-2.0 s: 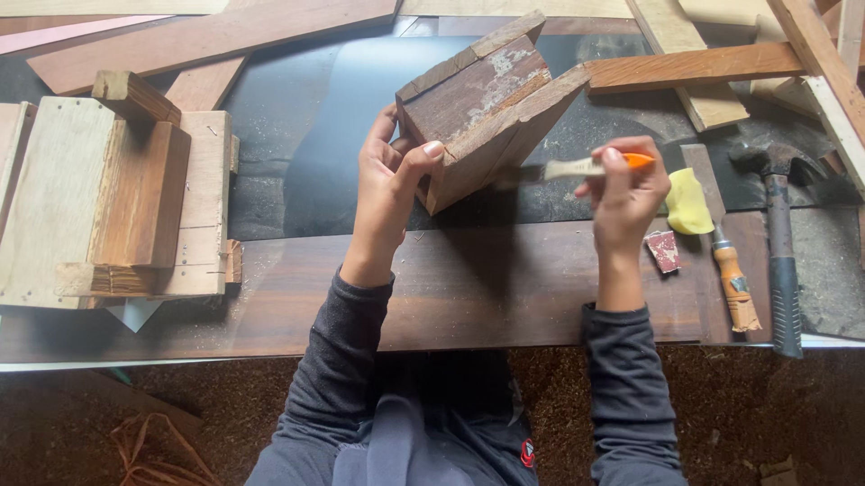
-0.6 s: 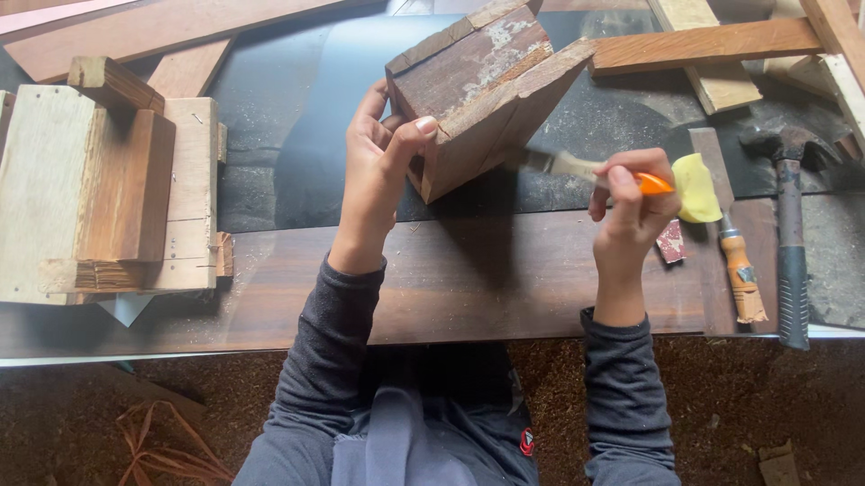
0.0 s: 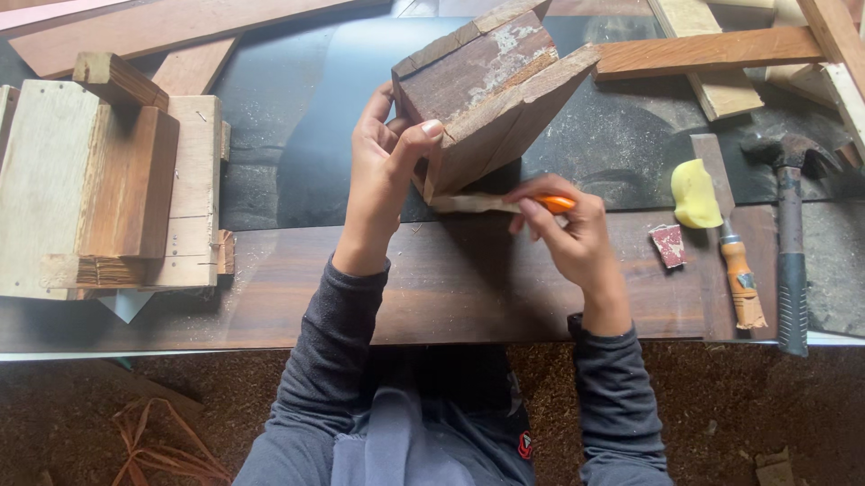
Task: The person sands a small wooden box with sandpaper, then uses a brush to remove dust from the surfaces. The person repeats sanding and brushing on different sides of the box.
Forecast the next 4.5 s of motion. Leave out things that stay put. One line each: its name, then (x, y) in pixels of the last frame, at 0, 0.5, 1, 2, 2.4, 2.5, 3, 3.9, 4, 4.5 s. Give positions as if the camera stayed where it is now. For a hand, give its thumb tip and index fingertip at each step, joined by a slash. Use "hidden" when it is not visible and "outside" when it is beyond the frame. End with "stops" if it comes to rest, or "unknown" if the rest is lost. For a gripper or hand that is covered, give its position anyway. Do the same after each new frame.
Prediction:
small wooden box: (489, 103) (495, 106) (466, 143) (459, 169) stops
paintbrush with orange handle tip: (504, 204) (653, 140) (633, 137) (495, 161) (468, 178) (492, 70) (543, 104) (549, 170) (555, 126) (615, 104)
left hand: (433, 130)/(421, 81) (454, 139)/(433, 82) (423, 236)/(429, 205) (420, 256)/(399, 151) stops
right hand: (534, 200)/(522, 200) (687, 158)/(674, 149) (693, 165)/(665, 162) (532, 104)/(510, 123) (501, 109)/(484, 130) (510, 83)/(502, 84) (596, 67)/(568, 98) (590, 96)/(572, 131) (599, 82)/(575, 104) (666, 85)/(635, 104)

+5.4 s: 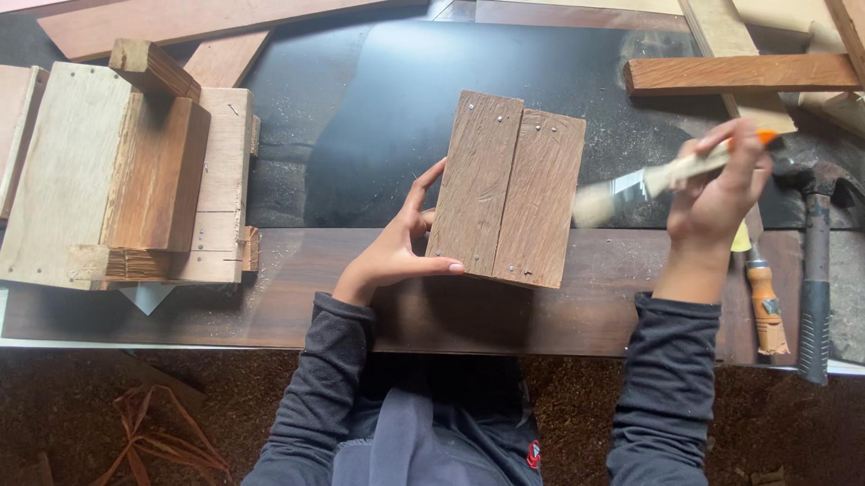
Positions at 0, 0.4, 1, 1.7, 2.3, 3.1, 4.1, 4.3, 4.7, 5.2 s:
paintbrush with orange handle tip: (673, 173) (649, 143) (646, 144) (535, 171) (518, 212) (518, 211) (547, 160) (589, 116) (564, 157) (582, 125)
right hand: (753, 131)/(701, 153) (722, 130)/(680, 136) (720, 131)/(679, 139) (580, 157)/(555, 159) (558, 174)/(533, 190) (556, 176)/(532, 188) (595, 147)/(565, 151) (609, 133)/(591, 132) (600, 142)/(578, 145) (603, 140)/(592, 138)

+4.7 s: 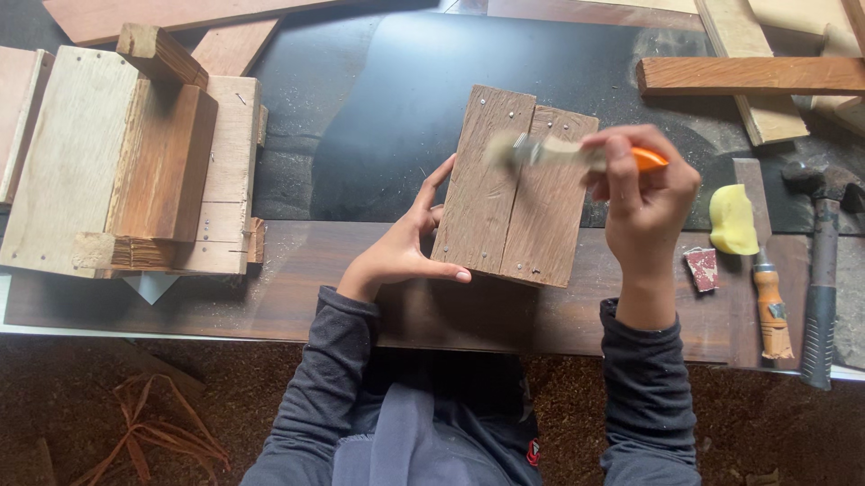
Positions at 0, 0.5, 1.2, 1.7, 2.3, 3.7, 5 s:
small wooden box: (515, 186) (518, 187) (520, 186) (518, 187) (514, 186) (565, 142) (558, 182)
paintbrush with orange handle tip: (574, 155) (594, 123) (619, 112) (621, 108) (626, 131) (704, 109) (741, 223)
left hand: (468, 276)/(452, 157) (470, 277)/(454, 157) (470, 280)/(455, 157) (470, 279)/(454, 158) (462, 230)/(448, 157) (489, 164)/(490, 159) (489, 215)/(478, 206)
right hand: (612, 141)/(589, 144) (615, 140)/(603, 137) (632, 134)/(623, 135) (629, 127)/(623, 125) (653, 137)/(642, 128) (763, 187)/(742, 157) outside/(829, 235)

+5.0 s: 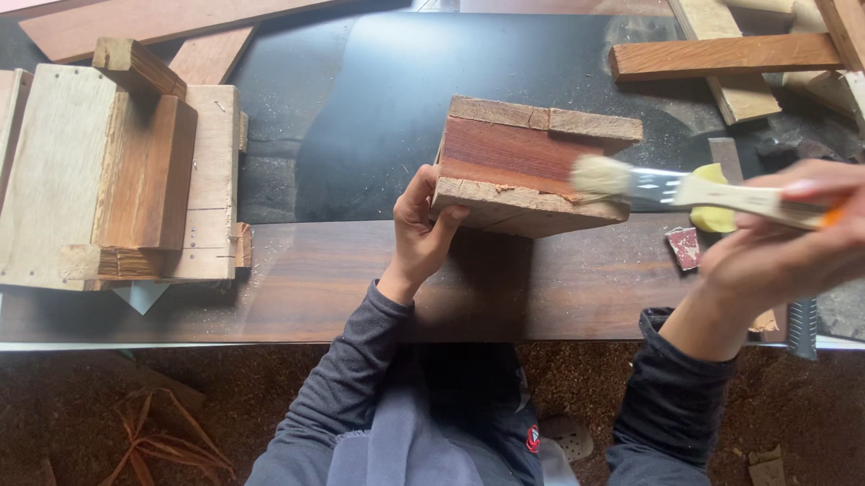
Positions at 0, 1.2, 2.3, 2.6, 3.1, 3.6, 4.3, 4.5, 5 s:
paintbrush with orange handle tip: (710, 193) (623, 141) (678, 151) (736, 149) (747, 158) (776, 158) (767, 176) (734, 211) (751, 200)
left hand: (466, 203)/(455, 196) (466, 205)/(464, 174) stops
right hand: outside/(793, 198) (704, 187)/(683, 156) (756, 198)/(723, 176) (839, 220)/(794, 183) (864, 231)/(816, 200) outside/(828, 191) (853, 248)/(797, 221) (851, 235)/(788, 220) (851, 247)/(794, 224)

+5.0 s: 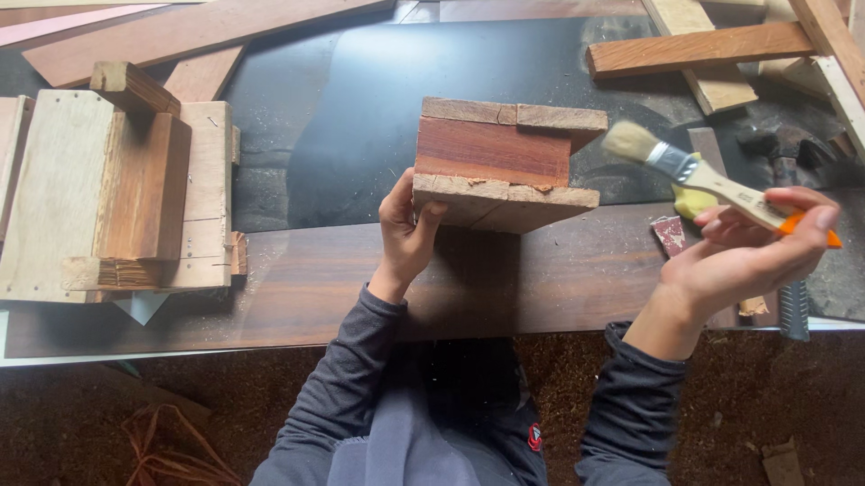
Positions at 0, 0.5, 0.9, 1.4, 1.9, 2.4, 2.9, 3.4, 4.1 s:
small wooden box: (503, 163) (500, 167) (499, 170) (497, 196) (516, 169) (473, 173) (469, 185) stops
paintbrush with orange handle tip: (716, 182) (681, 188) (618, 198) (637, 194) (626, 186) (579, 198) (538, 212) (618, 144) (575, 132)
left hand: (442, 202)/(439, 171) (421, 205)/(443, 163) (424, 156)/(452, 160) (419, 197)/(448, 146) (444, 234)/(457, 159) (422, 233)/(414, 175) (430, 253)/(417, 190) stops
right hand: (813, 220)/(760, 203) (755, 197)/(717, 197) (659, 180)/(639, 193) (664, 174)/(638, 180) (656, 178)/(637, 181) (648, 199)/(616, 200) (584, 195)/(566, 201) (649, 175)/(639, 164) (593, 155)/(590, 148)

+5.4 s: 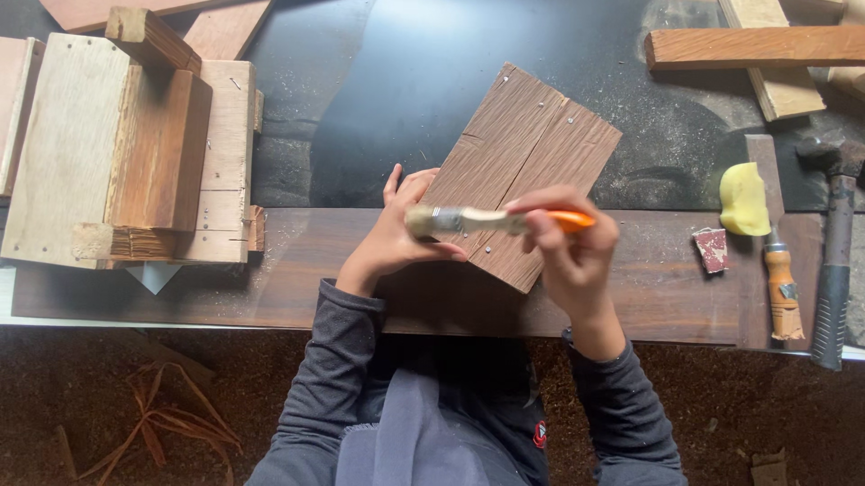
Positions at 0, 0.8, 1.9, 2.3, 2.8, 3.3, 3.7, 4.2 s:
small wooden box: (516, 177) (514, 179) (511, 180) (513, 177) (520, 174) (551, 155) (560, 172) (570, 187)
paintbrush with orange handle tip: (497, 220) (572, 97) (647, 164) (596, 217) (616, 186) (638, 257) (678, 222) (743, 182)
left hand: (460, 264)/(449, 184) (463, 262)/(448, 177) (466, 256)/(448, 166) (464, 258)/(448, 161) (475, 257)/(462, 174) (513, 281)/(527, 196) (508, 286)/(542, 216) (552, 286)/(516, 167)
right hand: (534, 215)/(517, 209) (591, 129)/(589, 112) (701, 192)/(677, 179) (651, 226)/(631, 218) (672, 210)/(649, 194) (739, 266)/(696, 252) (768, 227)/(732, 212) (805, 231)/(778, 206)

